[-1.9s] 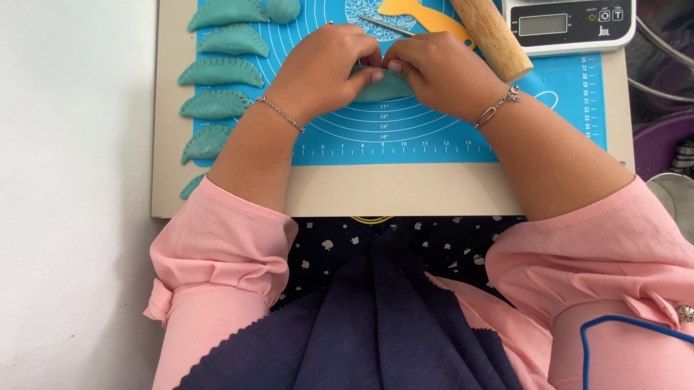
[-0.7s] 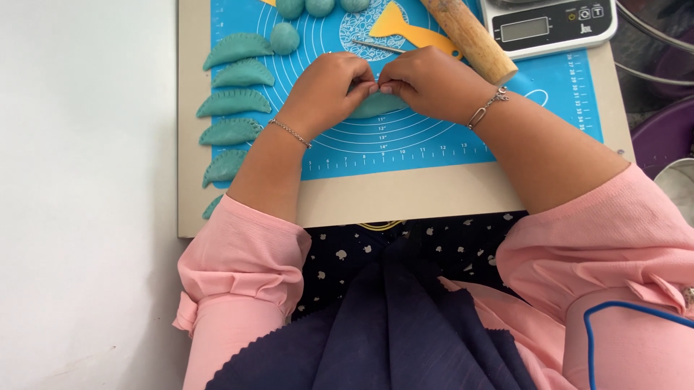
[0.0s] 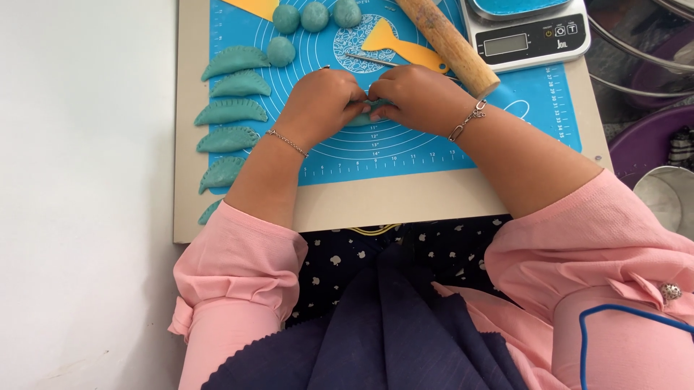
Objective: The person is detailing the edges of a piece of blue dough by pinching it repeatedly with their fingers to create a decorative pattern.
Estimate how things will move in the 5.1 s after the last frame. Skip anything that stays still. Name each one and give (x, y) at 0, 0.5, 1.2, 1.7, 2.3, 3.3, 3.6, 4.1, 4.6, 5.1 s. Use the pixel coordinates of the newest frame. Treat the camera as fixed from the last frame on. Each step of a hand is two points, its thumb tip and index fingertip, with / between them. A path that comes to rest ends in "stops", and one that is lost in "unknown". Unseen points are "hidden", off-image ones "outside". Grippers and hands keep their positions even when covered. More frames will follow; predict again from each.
blue dough dumpling: (367, 115) (371, 110) (373, 114) (373, 111) (375, 111) (374, 110) (379, 114) (376, 112) (375, 114) (381, 117)
left hand: (371, 105)/(364, 103) (365, 96)/(363, 98) (375, 101)/(368, 101) (374, 93)/(370, 95) (375, 97)/(368, 97) (383, 117)/(380, 102) (384, 107)/(379, 106) (377, 120)/(373, 107) (380, 118)/(375, 109) (382, 113)/(374, 108)
right hand: (371, 115)/(373, 102) (383, 87)/(377, 91) (381, 110)/(383, 109) (384, 112)/(386, 100) (381, 92)/(380, 98) (390, 117)/(394, 113) (384, 130)/(404, 113) (386, 130)/(407, 119) (381, 126)/(390, 119) (387, 128)/(407, 116)

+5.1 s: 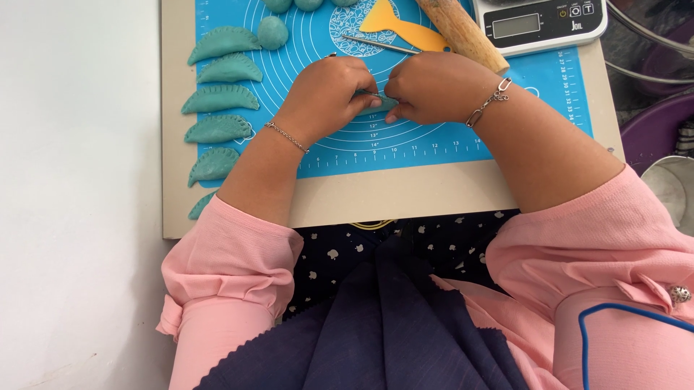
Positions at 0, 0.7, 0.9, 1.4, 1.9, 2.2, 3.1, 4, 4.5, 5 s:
left hand: (381, 101)/(373, 95) (382, 103)/(374, 95) (381, 100)/(373, 96) (377, 96)/(372, 96) (357, 99)/(354, 93) (362, 96)/(355, 92) (364, 101)/(357, 93) (370, 89)/(365, 88) (370, 96)/(364, 96) (375, 99)/(369, 96)
right hand: (386, 117)/(407, 104) (389, 110)/(403, 108) (385, 123)/(410, 107) (379, 109)/(391, 102) (376, 116)/(402, 96) (381, 105)/(399, 103) (389, 112)/(424, 100) (384, 96)/(413, 90) (384, 85)/(417, 94) (386, 85)/(419, 95)

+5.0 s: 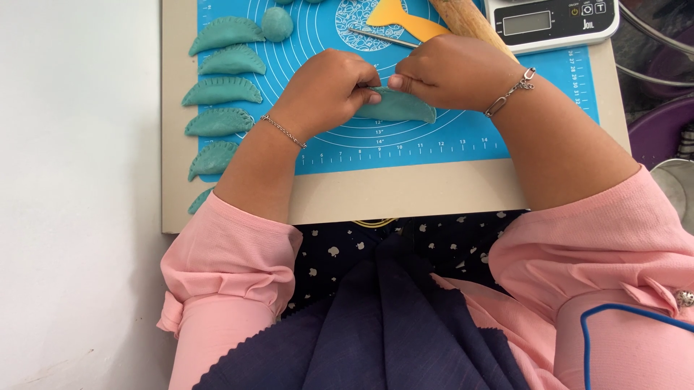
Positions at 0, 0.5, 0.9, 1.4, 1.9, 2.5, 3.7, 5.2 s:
right hand: (392, 81)/(425, 92) (388, 94)/(430, 97) (387, 96)/(413, 100) (385, 102)/(412, 90) (388, 77)/(413, 87) (386, 92)/(411, 86) (394, 87)/(418, 95) (390, 99)/(412, 96)

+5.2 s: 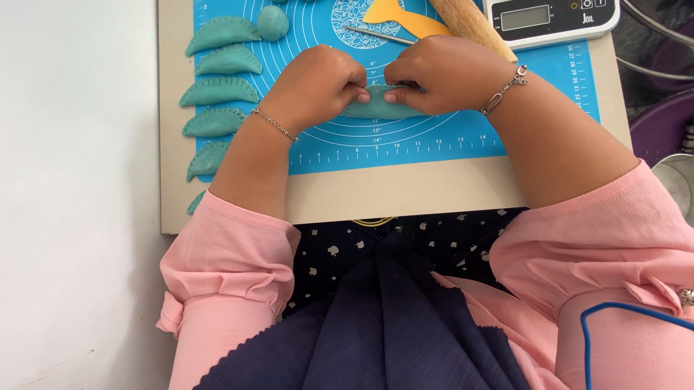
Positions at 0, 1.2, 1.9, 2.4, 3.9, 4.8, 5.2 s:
left hand: (369, 92)/(360, 94) (367, 100)/(338, 114) (359, 106)/(326, 114) (362, 119)/(326, 120) (359, 137)/(331, 122) (353, 131)/(330, 121) (360, 120)/(336, 117)

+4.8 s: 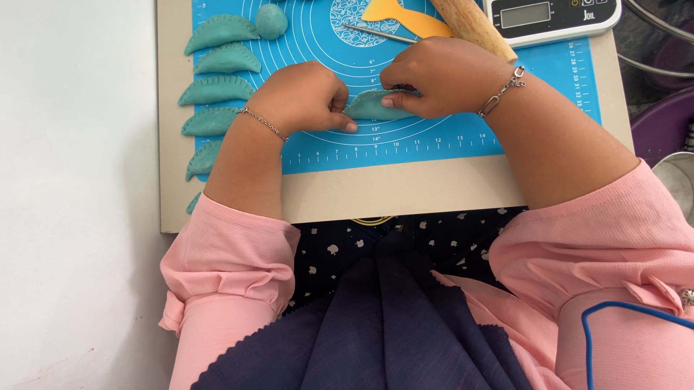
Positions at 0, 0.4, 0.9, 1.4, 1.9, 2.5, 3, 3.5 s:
left hand: (353, 129)/(329, 120) (359, 119)/(335, 116) (356, 119)/(327, 119) (366, 112)/(335, 116) (368, 120)/(334, 118) (368, 112)/(333, 117) stops

